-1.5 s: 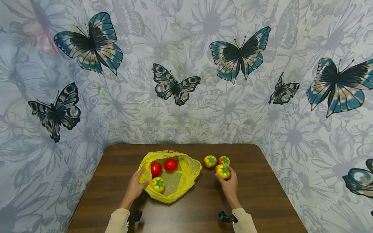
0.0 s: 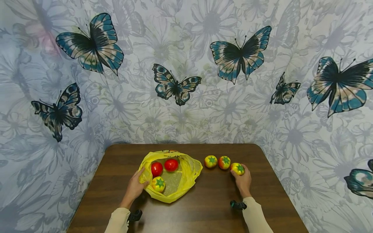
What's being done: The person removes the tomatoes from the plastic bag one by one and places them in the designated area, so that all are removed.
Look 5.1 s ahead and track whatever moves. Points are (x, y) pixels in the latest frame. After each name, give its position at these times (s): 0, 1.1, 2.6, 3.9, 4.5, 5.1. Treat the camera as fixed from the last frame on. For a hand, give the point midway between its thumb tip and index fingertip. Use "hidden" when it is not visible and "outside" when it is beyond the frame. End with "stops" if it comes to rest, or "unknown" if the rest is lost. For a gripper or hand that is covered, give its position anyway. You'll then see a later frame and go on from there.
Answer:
right hand: (238, 169) (238, 163) (213, 162) (182, 178) (172, 183) (163, 185)

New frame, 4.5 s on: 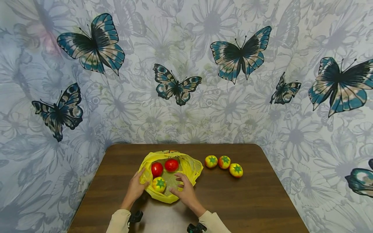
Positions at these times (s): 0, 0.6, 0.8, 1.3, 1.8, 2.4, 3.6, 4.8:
yellow-red tomato with green top: (159, 184) (159, 184) (159, 184) (159, 184) (159, 185) (161, 184) (166, 179) (176, 177)
right hand: (171, 183) (162, 185) (161, 183) (157, 183) (156, 186) (159, 185) (164, 179) (175, 177)

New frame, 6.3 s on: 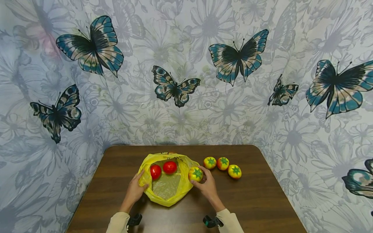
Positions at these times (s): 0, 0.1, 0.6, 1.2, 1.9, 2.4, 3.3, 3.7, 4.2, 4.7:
yellow-red tomato with green top: (195, 175) (196, 175) (202, 175) (207, 174) (209, 174) (207, 174) stops
right hand: (195, 175) (196, 175) (202, 174) (207, 174) (208, 174) (207, 174) (210, 171) (207, 166) (199, 164) (190, 166)

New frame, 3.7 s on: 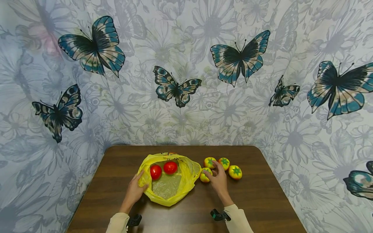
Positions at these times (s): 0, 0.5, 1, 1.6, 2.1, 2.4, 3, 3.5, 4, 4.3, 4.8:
right hand: (208, 167) (200, 164) (191, 166) (181, 168) (179, 169) (177, 170) (174, 169) (173, 166) (172, 167) (172, 167) (170, 170)

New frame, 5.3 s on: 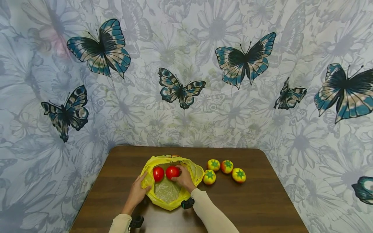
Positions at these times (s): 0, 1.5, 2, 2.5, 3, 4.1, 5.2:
red tomato with yellow-green top: (173, 173) (172, 174) (174, 175) (179, 175) (183, 175) (190, 175) (198, 177)
right hand: (173, 174) (171, 174) (174, 175) (177, 176) (183, 170) (189, 172) (198, 174)

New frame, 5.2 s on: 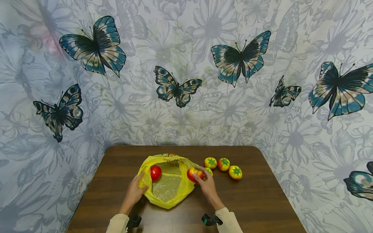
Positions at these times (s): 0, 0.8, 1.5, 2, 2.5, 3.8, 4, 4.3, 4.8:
red tomato with yellow-green top: (195, 175) (202, 175) (208, 176) (213, 177) (217, 177) (221, 178) stops
right hand: (195, 172) (201, 173) (208, 176) (213, 176) (216, 176) (221, 178) stops

